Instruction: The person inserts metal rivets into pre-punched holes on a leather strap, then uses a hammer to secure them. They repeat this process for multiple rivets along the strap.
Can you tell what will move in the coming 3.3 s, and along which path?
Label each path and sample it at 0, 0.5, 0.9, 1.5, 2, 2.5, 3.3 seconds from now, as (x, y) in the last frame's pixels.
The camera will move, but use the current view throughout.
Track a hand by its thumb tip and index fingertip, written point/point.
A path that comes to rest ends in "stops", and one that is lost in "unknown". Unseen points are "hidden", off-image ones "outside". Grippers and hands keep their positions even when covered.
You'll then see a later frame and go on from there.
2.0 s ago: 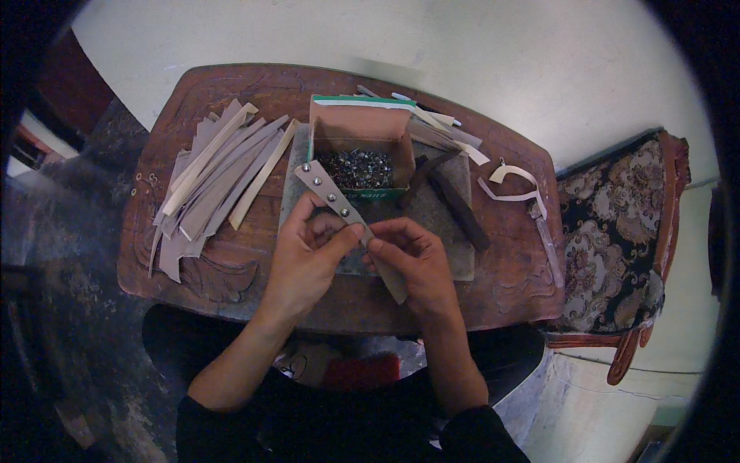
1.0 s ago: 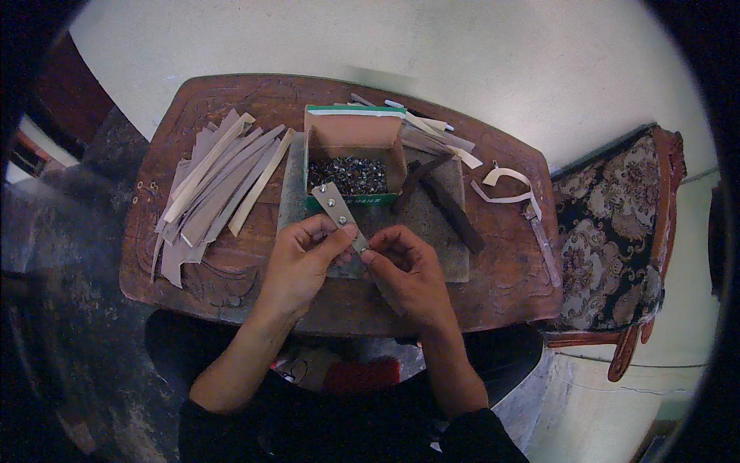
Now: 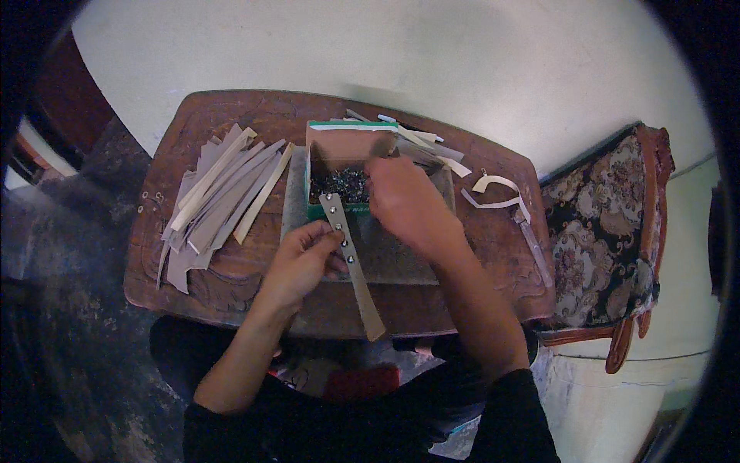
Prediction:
studded beige leather strap: (350, 262) (341, 264) (342, 266) (342, 263) (349, 255) (344, 251) (328, 221)
left hand: (342, 238)/(345, 242) (338, 240)/(340, 240) (337, 240)/(341, 241) (339, 237)/(340, 238) (347, 246)/(345, 233) (341, 246)/(340, 232) (324, 212)/(325, 199)
right hand: (375, 187)/(376, 180) (349, 171)/(352, 168) (360, 179)/(363, 173) (359, 187)/(353, 178) (354, 183)/(348, 173) (379, 174)/(371, 167) (393, 210)/(383, 196)

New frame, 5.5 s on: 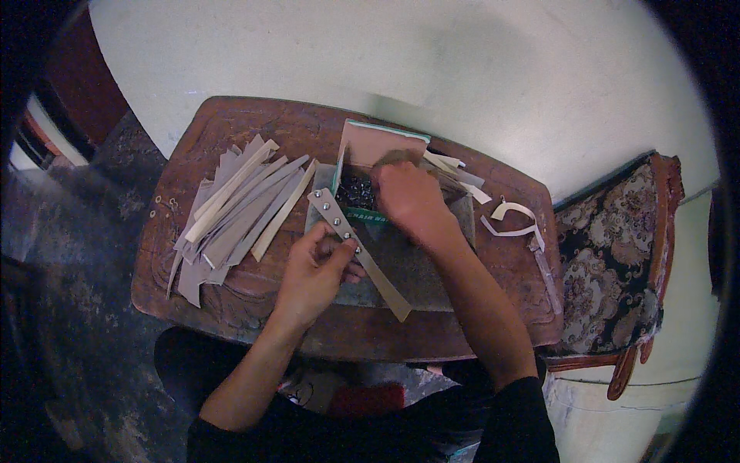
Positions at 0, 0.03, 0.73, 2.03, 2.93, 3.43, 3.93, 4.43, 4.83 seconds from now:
silver domed rivet: hidden hidden (387, 207) (381, 258) (379, 262) (376, 262) (371, 257) stops
left hand: (353, 243)/(353, 235) (354, 243)/(353, 235) (361, 247)/(359, 232) (365, 249)/(358, 219) (367, 255)/(350, 219) (365, 254)/(340, 222) (363, 251)/(359, 250) stops
right hand: (387, 190)/(385, 186) (389, 193)/(385, 188) (397, 218)/(390, 205) (387, 270)/(388, 260) (385, 273)/(388, 261) (381, 272)/(385, 261) (376, 267)/(384, 252) (375, 268)/(380, 249) (374, 267)/(377, 253)

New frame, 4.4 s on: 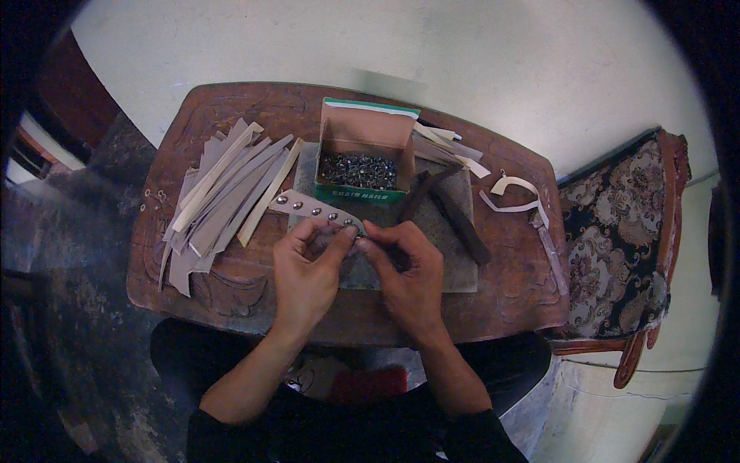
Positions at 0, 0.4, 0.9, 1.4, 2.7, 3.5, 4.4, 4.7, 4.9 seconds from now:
studded beige leather strap: (346, 219) (344, 221) (342, 222) (348, 221) (349, 227) (352, 228) (333, 216) stops
silver domed rivet: (357, 237) (355, 237) (355, 237) (363, 237) hidden hidden (344, 231) (339, 227) (344, 232)
left hand: (349, 230)/(349, 228) (348, 232)/(350, 228) (348, 235)/(348, 227) (350, 229)/(345, 224) (361, 241)/(360, 232) (366, 242)/(364, 238) (334, 211)/(340, 226) (330, 212)/(334, 224) (337, 220)/(341, 227)
right hand: (363, 248)/(368, 227) (363, 246)/(365, 232) (363, 247)/(365, 234) (373, 247)/(373, 232) (372, 252)/(378, 235) (374, 256)/(379, 237) (384, 238)/(387, 221) (364, 165)/(361, 151) (372, 170)/(368, 161)

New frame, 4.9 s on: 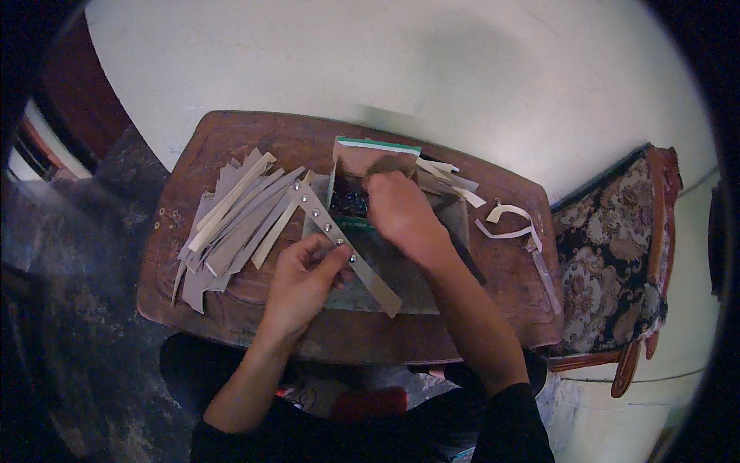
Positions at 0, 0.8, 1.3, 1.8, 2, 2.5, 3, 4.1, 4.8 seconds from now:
studded beige leather strap: (341, 244) (355, 252) (353, 251) (355, 252) (355, 251) (354, 249) (351, 243) (352, 238) (346, 245)
left hand: (346, 248)/(349, 254) (359, 260)/(360, 262) (356, 260)/(358, 261) (358, 260)/(359, 259) (359, 259)/(361, 257) (358, 258)/(360, 256) (353, 253)/(356, 253) (365, 263)/(358, 246) (367, 259)/(360, 251)
right hand: (377, 202)/(373, 193) (376, 198)/(376, 192) (377, 200)/(373, 192) (370, 198)/(368, 188) (372, 204)/(374, 193) (379, 204)/(376, 189) (365, 207)/(356, 191) (401, 282)/(397, 267) (391, 282)/(388, 268)

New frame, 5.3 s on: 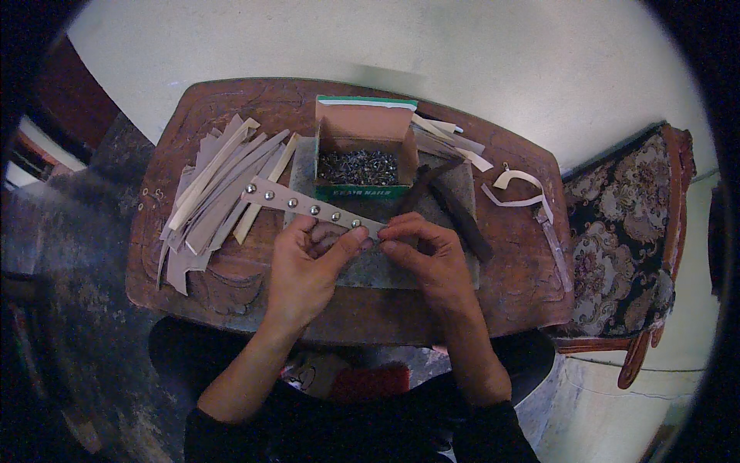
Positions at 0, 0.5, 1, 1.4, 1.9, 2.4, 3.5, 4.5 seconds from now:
studded beige leather strap: (334, 216) (334, 217) (333, 231) (335, 232) (336, 241) (336, 252) (336, 235) (333, 222)
silver domed rivet: (335, 215) (335, 217) (338, 231) (338, 232) (339, 241) hidden (339, 235) (333, 223)
silver domed rivet: (382, 238) (380, 239) (374, 239) (371, 236) (369, 241) (366, 243) (367, 237) (377, 237)
left hand: (360, 231)/(354, 221) (362, 233)/(355, 219) (363, 240)/(347, 228) (360, 239)/(347, 230) (360, 240)/(351, 234) (359, 242)/(350, 237) (358, 237)/(352, 233) (350, 228)/(348, 220)

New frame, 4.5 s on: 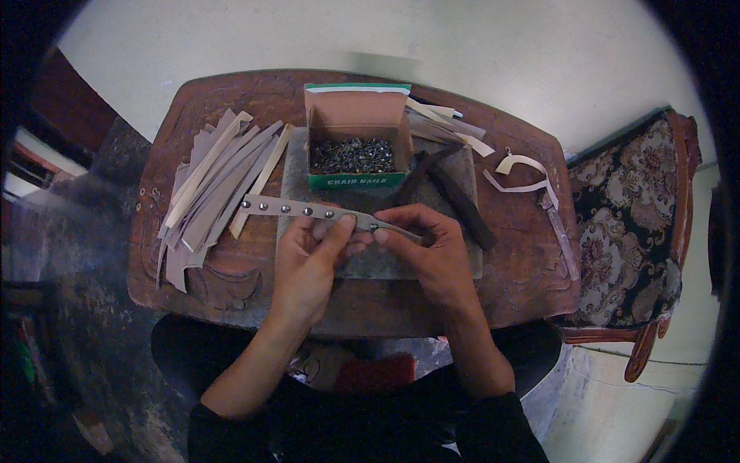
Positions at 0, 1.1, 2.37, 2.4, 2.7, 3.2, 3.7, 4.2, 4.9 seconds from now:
studded beige leather strap: (328, 213) (326, 211) (315, 207) (313, 206) (308, 196) (303, 194) (301, 195) (310, 198) (325, 203)
silver domed rivet: (328, 214) (326, 211) (314, 207) (312, 207) (308, 196) (302, 193) (300, 194) (306, 197) (306, 196)
silver domed rivet: hidden hidden (334, 215) (332, 214) (327, 206) (321, 201) (319, 204) (325, 207) (327, 204)
silver domed rivet: (373, 227) (367, 227) (353, 226) (352, 225) (346, 220) (342, 212) hidden hidden (348, 213)
silver domed rivet: hidden hidden hidden hidden hidden hidden (408, 212) (390, 230) (376, 236)
left hand: (345, 219)/(343, 211) (346, 218)/(343, 212) (342, 221)/(340, 209) (341, 220)/(339, 209) (338, 213)/(337, 199) (331, 204)/(328, 198) (344, 212)/(323, 194) (347, 217)/(329, 201) (346, 221)/(331, 194)
right hand: (381, 238)/(379, 219) (382, 242)/(379, 222) (376, 220)/(376, 207) (375, 213)/(377, 199) (367, 143)/(368, 143) (368, 144)/(374, 139) (412, 218)/(424, 213) (396, 237)/(406, 229) (385, 245)/(390, 229)

